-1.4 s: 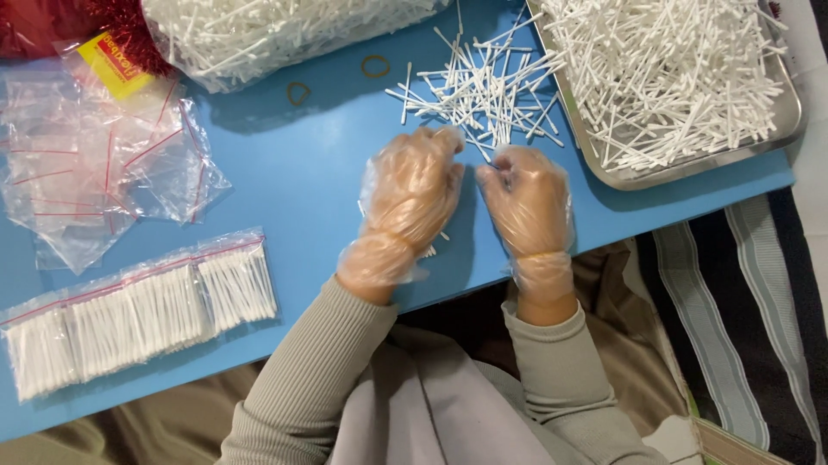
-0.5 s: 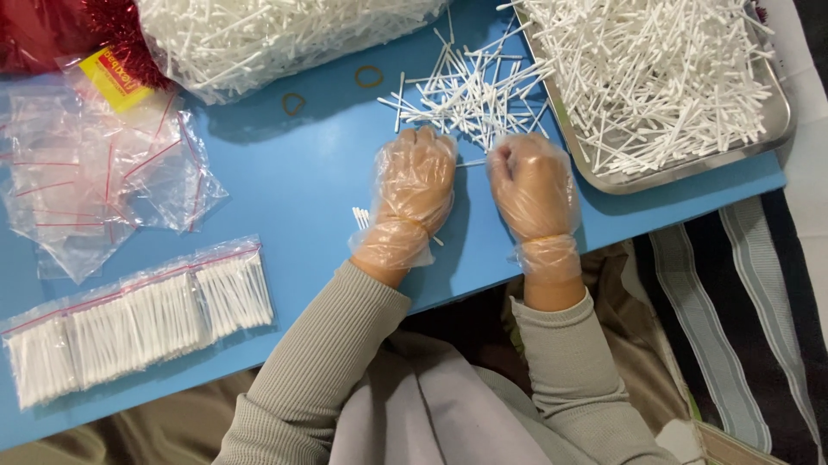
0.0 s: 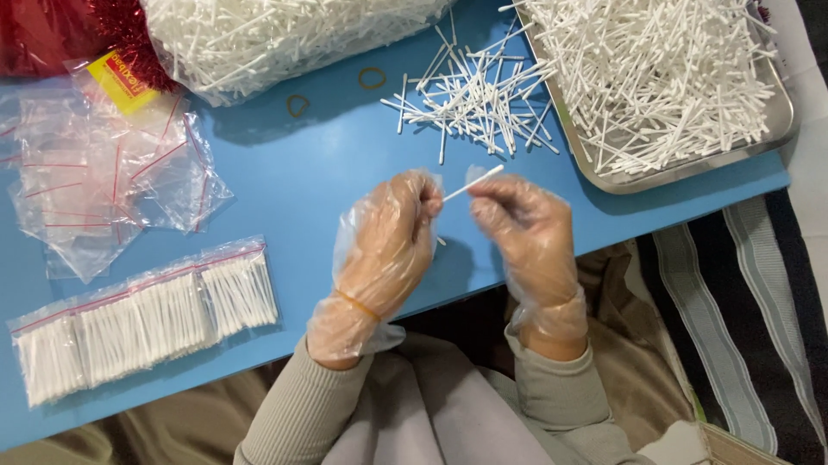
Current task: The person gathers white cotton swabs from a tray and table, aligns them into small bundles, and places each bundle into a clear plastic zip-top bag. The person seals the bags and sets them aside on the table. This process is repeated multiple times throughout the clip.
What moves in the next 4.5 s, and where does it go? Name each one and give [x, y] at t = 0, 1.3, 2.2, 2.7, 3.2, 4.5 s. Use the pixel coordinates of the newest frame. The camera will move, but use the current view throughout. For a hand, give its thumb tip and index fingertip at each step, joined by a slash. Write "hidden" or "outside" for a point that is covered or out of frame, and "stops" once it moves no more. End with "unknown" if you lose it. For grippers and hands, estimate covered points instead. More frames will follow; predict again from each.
white cotton swab: [472, 183] [413, 232] hidden hidden hidden hidden
white cotton swab: hidden hidden [441, 150] [442, 232] [440, 213] hidden
left hand: [436, 199]/[428, 210] [403, 219]/[397, 219] [419, 176]/[409, 188] [415, 235]/[413, 246] [356, 233]/[356, 223] [475, 162]/[475, 106]
right hand: [466, 196]/[464, 190] [450, 213]/[444, 217] [477, 171]/[476, 163] [449, 227]/[458, 215] [454, 214]/[460, 224] [492, 147]/[510, 136]

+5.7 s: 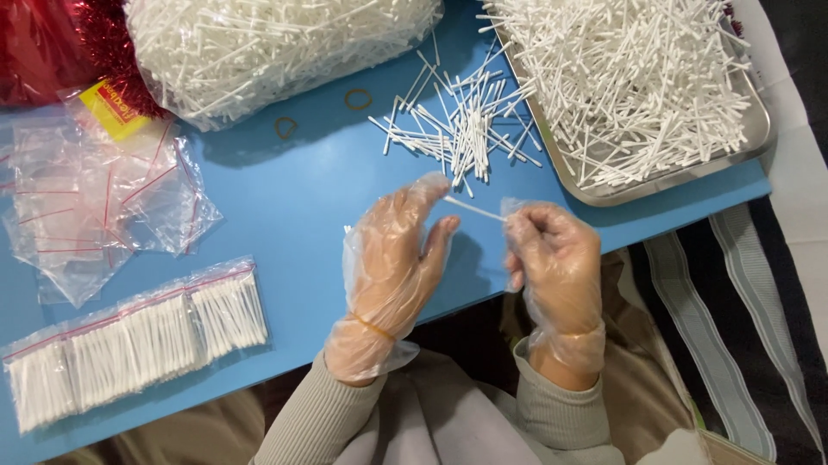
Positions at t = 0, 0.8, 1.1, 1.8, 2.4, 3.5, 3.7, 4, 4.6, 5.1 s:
white cotton swab: [476, 211] [401, 258] [409, 241] [417, 238] stops
clear zip-top bag with red seal: [163, 209] [163, 209] [163, 209] [163, 209] [166, 215] [155, 217] [142, 218] [116, 243] [297, 304] [352, 315]
left hand: [454, 216]/[446, 189] [397, 270]/[398, 268] [350, 276]/[342, 263] [285, 310]/[276, 295] [130, 281]/[108, 256] [116, 269]/[110, 246] [118, 275]/[95, 250] [72, 283]/[57, 241] [264, 329]/[266, 306] [326, 337]/[318, 305]
right hand: [511, 216]/[508, 227] [432, 238]/[432, 237] [417, 240]/[420, 247] [344, 248]/[343, 255] [160, 265]/[156, 211] [184, 248]/[191, 248] [152, 241]/[162, 242] [126, 271]/[106, 263] [292, 317]/[282, 281] [360, 303]/[368, 297]

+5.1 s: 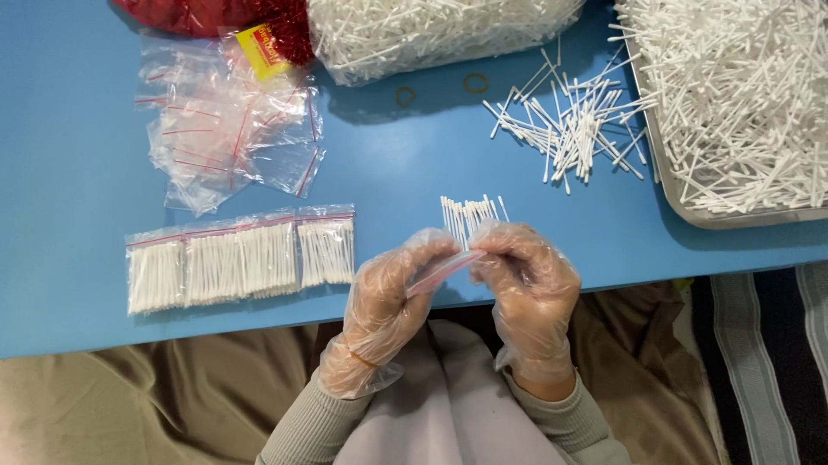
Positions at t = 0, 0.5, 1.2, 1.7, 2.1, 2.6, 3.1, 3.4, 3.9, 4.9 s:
clear zip-top bag with red seal: [448, 267] [443, 277] [444, 286] [451, 290] [457, 267] [461, 270] [460, 275] [458, 280] [457, 277] [470, 261]
left hand: [443, 270]/[447, 238] [467, 271]/[460, 262] [451, 289]/[443, 304] [455, 299]/[439, 317] [464, 267]/[472, 269] [446, 262]/[466, 278] [443, 256]/[462, 269] [441, 261]/[458, 275] [451, 265]/[457, 280] [471, 283]/[472, 256]
right hand: [471, 252]/[481, 247] [457, 261]/[468, 257] [453, 279]/[450, 271] [459, 281]/[461, 282] [472, 265]/[473, 263] [483, 259]/[483, 251] [475, 264]/[472, 265] [478, 280]/[472, 293] [456, 286]/[466, 297] [466, 261]/[471, 286]

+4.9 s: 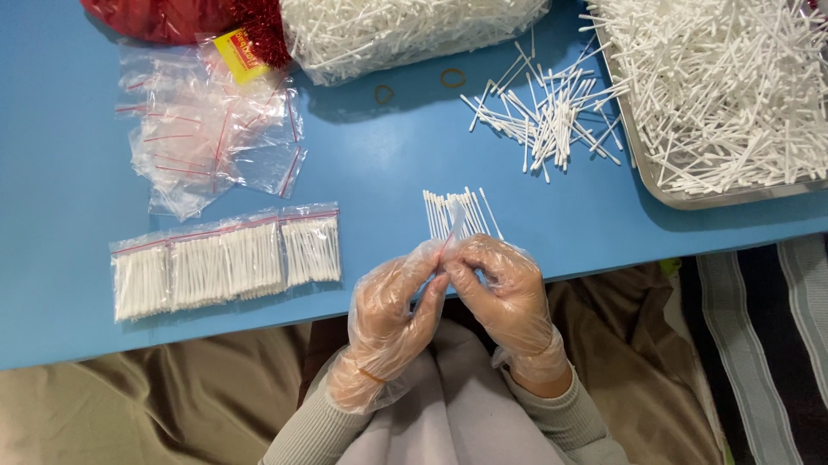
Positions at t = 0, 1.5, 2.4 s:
right hand: [440, 253]/[447, 278] [442, 247]/[434, 257] [439, 257]/[439, 269]

